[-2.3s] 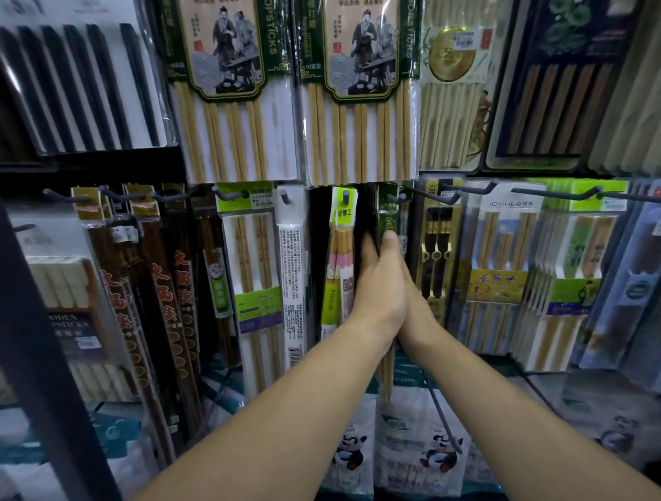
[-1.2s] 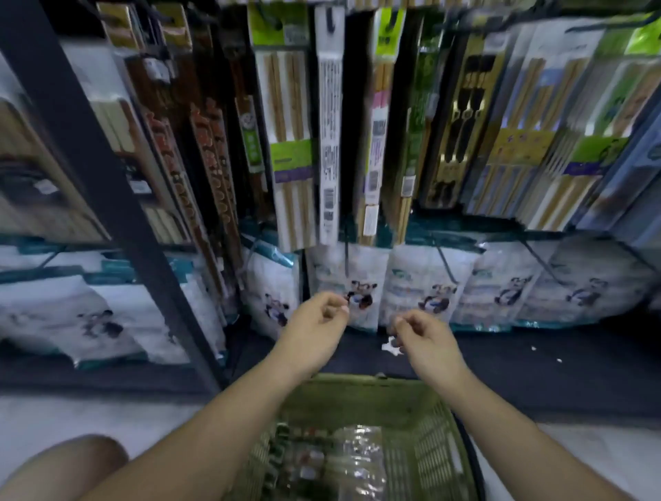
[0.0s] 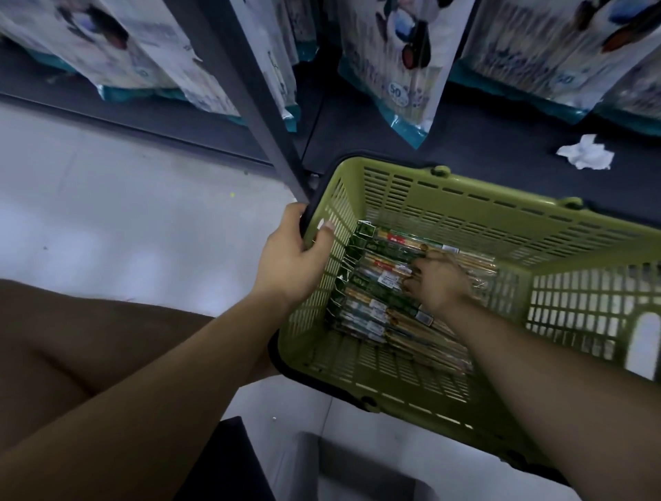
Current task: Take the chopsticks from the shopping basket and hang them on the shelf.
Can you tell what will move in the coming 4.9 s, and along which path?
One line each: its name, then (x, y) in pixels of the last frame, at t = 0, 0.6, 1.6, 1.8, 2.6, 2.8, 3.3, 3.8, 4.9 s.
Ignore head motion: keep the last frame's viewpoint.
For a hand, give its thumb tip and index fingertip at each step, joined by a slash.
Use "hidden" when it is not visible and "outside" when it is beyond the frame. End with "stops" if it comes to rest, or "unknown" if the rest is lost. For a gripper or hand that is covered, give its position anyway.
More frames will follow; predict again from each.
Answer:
bunch of green-topped chopstick packs: (418, 271) (362, 240) (314, 244) (313, 245) (318, 250) (338, 256) (332, 252) (305, 247) (312, 243)
left hand: (328, 221)/(320, 218) (370, 222)/(367, 227) (326, 207)/(329, 216) (325, 209)/(330, 215) (344, 212)/(338, 225) (375, 216)/(357, 214) (349, 198)/(345, 207) (335, 206)/(322, 219) (345, 215)/(331, 215)
right hand: (404, 278)/(415, 265) (351, 266)/(352, 260) (392, 337)/(395, 322) (386, 343)/(396, 325) (379, 263)/(386, 276) (341, 273)/(347, 283) (336, 269)/(329, 237) (389, 339)/(387, 298) (394, 300)/(402, 308)

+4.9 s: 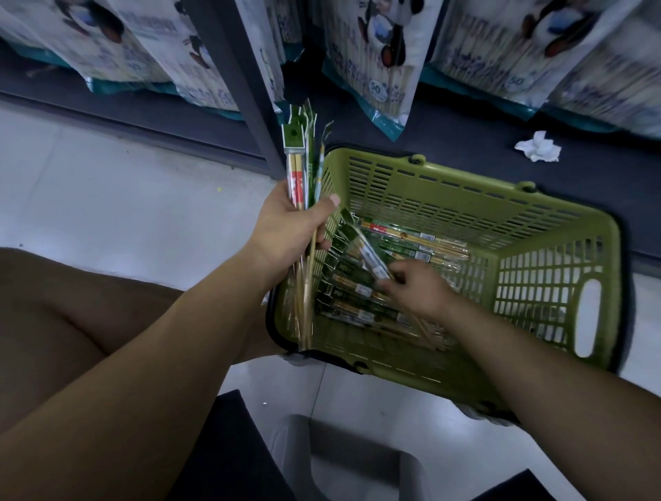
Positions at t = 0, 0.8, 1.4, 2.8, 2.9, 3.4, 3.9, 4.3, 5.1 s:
bunch of green-topped chopstick packs: (304, 222) (316, 227) (295, 228) (361, 237) (372, 225) (484, 107) hidden hidden hidden
green-backed chopstick pack: hidden hidden hidden (397, 231) (403, 221) (524, 94) hidden hidden hidden
left hand: (334, 196)/(321, 197) (338, 182)/(332, 192) (317, 183)/(307, 195) (390, 209)/(376, 187) (408, 199)/(391, 173) (611, 39)/(551, 33) unknown
right hand: (378, 279)/(386, 287) (325, 228)/(322, 194) (377, 328)/(374, 314) (377, 230)/(389, 244) (384, 218)/(386, 225) (511, 128)/outside unknown

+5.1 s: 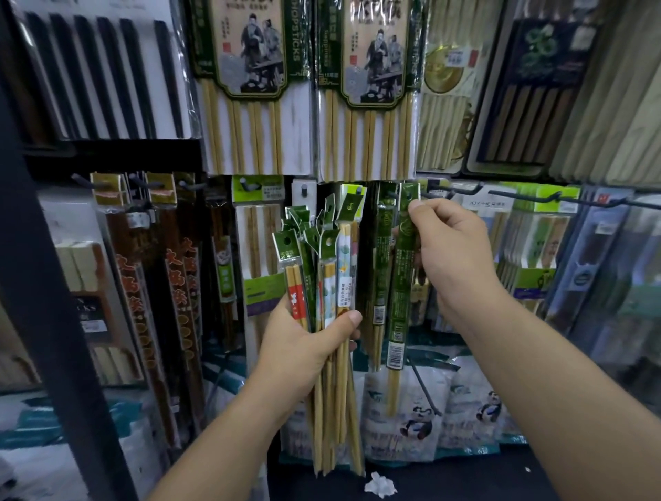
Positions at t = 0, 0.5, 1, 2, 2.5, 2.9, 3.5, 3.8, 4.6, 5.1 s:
bunch of green-topped chopstick packs: (326, 331) (324, 335) (324, 331) (317, 339) (318, 337) (320, 335) (317, 343) stops
green-backed chopstick pack: (400, 294) (400, 293) (384, 284) (379, 281) (379, 281) hidden hidden hidden hidden hidden
blue-patterned chopstick pack: (347, 320) (344, 325) (343, 321) (405, 303) (396, 295) (381, 283) (381, 283) (381, 283) (381, 283) hidden
blue-patterned chopstick pack: hidden hidden hidden (335, 324) (337, 321) (344, 324) (399, 300) (399, 310) (401, 294) (379, 285)
left hand: (352, 315)/(334, 302) (351, 321)/(338, 310) (351, 316)/(336, 301) (344, 316)/(336, 311) (345, 317)/(335, 310) (360, 320)/(347, 305) (345, 317)/(339, 317) (345, 317)/(337, 316) (344, 315)/(339, 316) (349, 318)/(341, 308)
right hand: (413, 198)/(399, 211) (409, 203)/(400, 226) (399, 199)/(396, 232) (409, 201)/(397, 208) (404, 204)/(395, 228) (354, 241)/(351, 249) (404, 211)/(403, 211) (412, 201)/(404, 219) (408, 202)/(396, 221) (369, 221)/(358, 238)

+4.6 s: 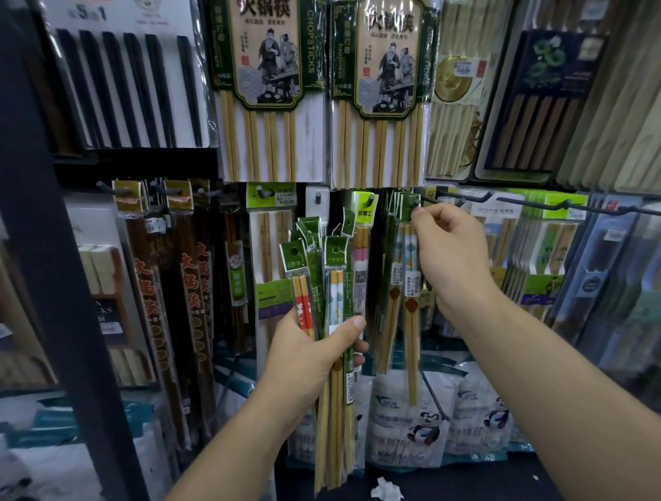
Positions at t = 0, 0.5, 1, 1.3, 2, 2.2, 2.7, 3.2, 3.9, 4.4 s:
blue-patterned chopstick pack: (411, 300) (391, 290) (391, 290) (391, 290) (391, 290) (391, 290) hidden hidden hidden hidden
green-backed chopstick pack: (349, 331) (355, 333) (399, 310) (403, 304) (402, 297) (409, 295) (393, 288) (393, 288) (393, 288) hidden
green-backed chopstick pack: hidden hidden hidden hidden hidden hidden (359, 354) (370, 342) (411, 307) (401, 286)
left hand: (355, 319)/(350, 321) (361, 322)/(353, 312) (355, 319)/(346, 315) (358, 320)/(349, 319) (358, 322)/(350, 317) (361, 322)/(349, 314) (371, 326)/(365, 318) (367, 318)/(355, 307) (357, 303)/(350, 329) (346, 310)/(339, 322)
right hand: (418, 209)/(407, 227) (381, 228)/(370, 244) (421, 207)/(400, 233) (423, 201)/(412, 231) (425, 207)/(425, 233) (419, 210)/(419, 241) (374, 246)/(368, 255) (381, 248)/(377, 258) (423, 204)/(419, 227) (412, 224)/(414, 243)

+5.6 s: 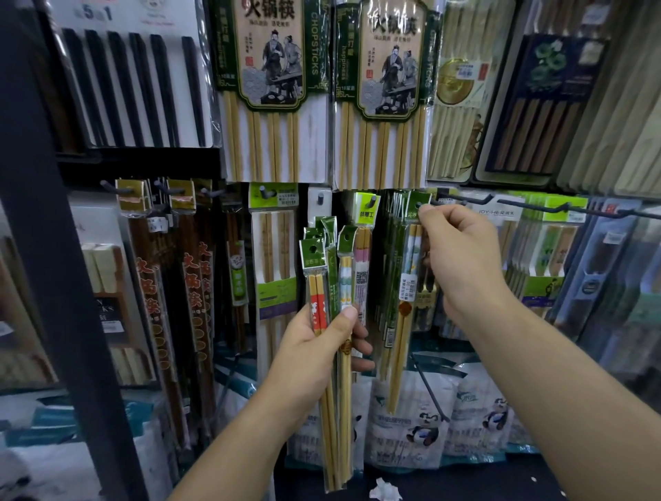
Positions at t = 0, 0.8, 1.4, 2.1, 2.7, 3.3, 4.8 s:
blue-patterned chopstick pack: (406, 302) (394, 293) hidden hidden hidden hidden hidden
blue-patterned chopstick pack: (346, 346) (350, 348) (407, 296) (396, 294) (395, 303) hidden hidden
green-backed chopstick pack: hidden hidden hidden (344, 344) (362, 340) (407, 300) (423, 275)
green-backed chopstick pack: hidden hidden hidden hidden hidden (344, 331) (436, 298)
left hand: (352, 311)/(356, 308) (357, 312)/(360, 316) (350, 309)/(353, 310) (351, 308)/(352, 312) (362, 312)/(367, 301) (346, 305)/(361, 303) (360, 309)/(374, 295)
right hand: (423, 205)/(418, 231) (395, 226)/(392, 241) (426, 203)/(418, 224) (411, 224)/(413, 246) (374, 243)/(380, 250) (426, 204)/(418, 225) (464, 211)/(454, 224)

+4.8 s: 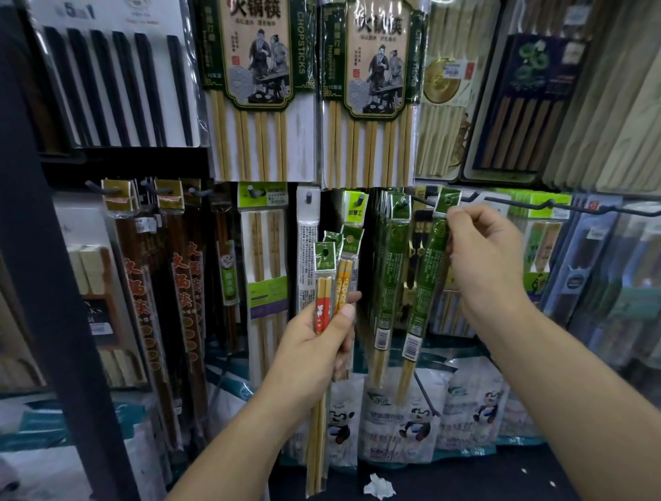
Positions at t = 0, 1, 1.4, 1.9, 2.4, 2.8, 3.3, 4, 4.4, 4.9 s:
bunch of green-topped chopstick packs: (324, 356) (377, 357) (378, 356) (366, 355) (375, 350) hidden hidden hidden hidden hidden
orange-patterned chopstick pack: (336, 341) (428, 332) (442, 309) (464, 299) (460, 282) (460, 282) (460, 282) (460, 282) hidden hidden
red-patterned chopstick pack: hidden hidden hidden (374, 350) (382, 340) (424, 306) (440, 301) (444, 296) (433, 292) hidden
red-patterned chopstick pack: hidden hidden hidden hidden hidden (364, 357) (366, 356) (376, 355) (381, 349) (436, 304)
left hand: (350, 307)/(363, 292) (397, 310)/(401, 307) (395, 301)/(406, 300) (380, 301)/(386, 299) (388, 303)/(396, 301) (380, 301)/(406, 297) (374, 299)/(381, 310) (388, 301)/(394, 313) (387, 306)/(403, 310) (441, 269)/(447, 270)
right hand: (451, 209)/(441, 221) (418, 239)/(411, 252) (435, 228)/(426, 244) (456, 203)/(453, 236) (417, 241)/(410, 255) (450, 213)/(438, 227) (455, 205)/(445, 225) (452, 210)/(446, 230) (455, 216)/(448, 231) (459, 206)/(452, 221)

